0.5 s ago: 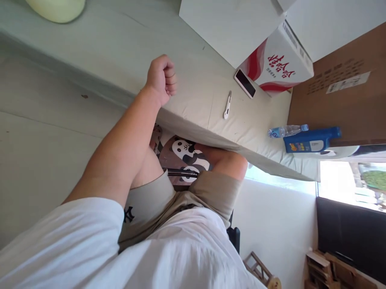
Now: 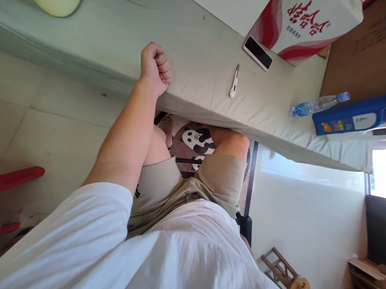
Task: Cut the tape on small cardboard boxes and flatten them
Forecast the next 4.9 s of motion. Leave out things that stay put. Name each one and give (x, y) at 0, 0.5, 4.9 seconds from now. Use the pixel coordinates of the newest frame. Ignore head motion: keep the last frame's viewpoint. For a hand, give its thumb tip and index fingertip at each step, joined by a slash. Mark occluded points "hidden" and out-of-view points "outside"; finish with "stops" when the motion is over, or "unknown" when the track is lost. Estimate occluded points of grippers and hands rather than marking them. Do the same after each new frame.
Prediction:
left hand: (162, 51)/(151, 59) (151, 91)/(143, 100) unknown

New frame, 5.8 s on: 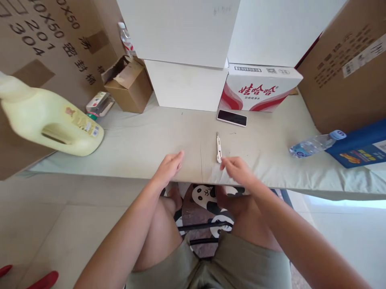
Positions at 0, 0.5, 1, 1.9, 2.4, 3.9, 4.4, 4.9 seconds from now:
small brown cardboard box with torn flaps: (128, 85) (128, 85) (128, 85) (128, 85) (128, 85) (137, 93) (190, 139) (223, 142)
white utility knife: (218, 149) (218, 149) (218, 149) (218, 146) (219, 146) (217, 149) (240, 142) (245, 141)
left hand: (184, 152)/(176, 168) (197, 133)/(191, 147) (198, 138)/(191, 150) (216, 160)/(208, 164) (213, 158)/(207, 164) (140, 96)/(135, 85) (222, 165)/(219, 148) (214, 154)/(214, 152)
right hand: (220, 159)/(221, 171) (229, 126)/(235, 114) (230, 127)/(235, 115) (216, 156)/(214, 148) (217, 157)/(214, 150) (217, 159)/(215, 154) (239, 156)/(233, 146) (240, 154)/(233, 144)

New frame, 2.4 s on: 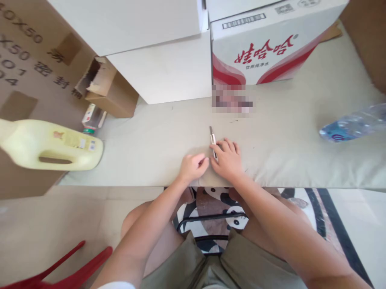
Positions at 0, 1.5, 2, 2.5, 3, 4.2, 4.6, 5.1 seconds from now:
small brown cardboard box with torn flaps: (112, 90) (113, 98) (164, 149) (184, 163) (193, 154) (212, 159) (208, 162) (190, 168)
white utility knife: (213, 143) (212, 146) (235, 138) (236, 140) (222, 143) (240, 143) (249, 138) (216, 147)
left hand: (208, 158)/(201, 166) (114, 102)/(106, 90) (206, 177)/(200, 155) (168, 185)/(176, 177) (178, 123)/(176, 113) (194, 130)/(192, 120) (183, 135)/(184, 125) (158, 153)/(153, 141)
right hand: (212, 156)/(210, 147) (213, 157)/(212, 152) (236, 154)/(228, 142) (231, 157)/(224, 143) (211, 174)/(213, 150) (238, 160)/(224, 158) (244, 152)/(234, 140) (214, 159)/(209, 149)

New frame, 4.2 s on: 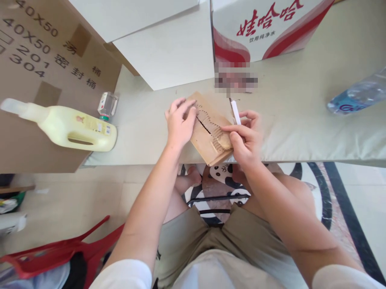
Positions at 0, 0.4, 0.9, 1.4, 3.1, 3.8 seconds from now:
small brown cardboard box with torn flaps: (208, 128) (205, 133) (190, 141) (191, 142) (198, 121) (198, 121)
white utility knife: (235, 113) (243, 109) (215, 123) (209, 117) (242, 103) (238, 105)
left hand: (193, 107)/(192, 98) (184, 113)/(185, 104) (162, 130)/(158, 121) (160, 139)/(171, 133) (180, 110)/(212, 164) (176, 121)/(214, 142)
right hand: (233, 130)/(221, 131) (240, 123)/(231, 113) (213, 134)/(209, 127) (215, 132)/(203, 125) (241, 116)/(235, 106) (237, 117)/(232, 109)

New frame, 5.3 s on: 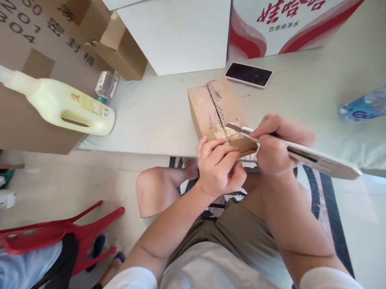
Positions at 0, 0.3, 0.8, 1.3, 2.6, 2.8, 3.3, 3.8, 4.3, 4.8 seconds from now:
small brown cardboard box with torn flaps: (220, 116) (214, 117) (211, 114) (212, 115) (217, 122) (199, 120) (182, 121) (183, 121) (189, 123) (185, 143)
white utility knife: (296, 151) (273, 148) (251, 154) (257, 151) (299, 133) (248, 117) (236, 119) stops
left hand: (239, 162)/(243, 159) (234, 164)/(239, 157) (234, 165)/(237, 158) (234, 165)/(237, 156) (207, 154)/(200, 151) (164, 148)/(154, 142) (163, 142)/(158, 140) (152, 135)/(162, 128) (148, 148)/(152, 149) unknown
right hand: (258, 140)/(252, 145) (247, 137)/(241, 145) (233, 141)/(233, 152) (239, 143)/(240, 153) (283, 114)/(271, 125) (250, 120)/(251, 103) (222, 143)/(218, 130) (202, 155)/(201, 125) (219, 130)/(216, 132) (229, 135)/(231, 146)

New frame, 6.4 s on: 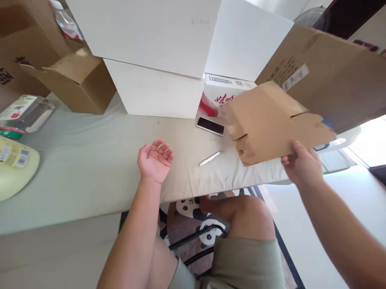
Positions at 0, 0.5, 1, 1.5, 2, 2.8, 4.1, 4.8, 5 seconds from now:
small brown cardboard box with torn flaps: (274, 124) (277, 85) hidden hidden hidden hidden hidden hidden hidden
small brown taped cardboard box: (81, 82) (81, 82) (81, 82) (84, 85) (155, 141) (163, 161) (175, 148) (178, 181) (182, 183)
left hand: (148, 141)/(160, 142) (142, 144)/(153, 144) (124, 142)/(134, 151) (98, 161)/(106, 158) (33, 179)/(62, 169) (102, 163)/(114, 159) unknown
right hand: (289, 140)/(293, 143) (289, 108)/(293, 107) (178, 123)/(178, 119) (70, 102)/(65, 95) (176, 156)/(176, 162) (206, 171)/(199, 160) (211, 185)/(202, 161) (212, 166)/(202, 160) (207, 169)/(208, 162)

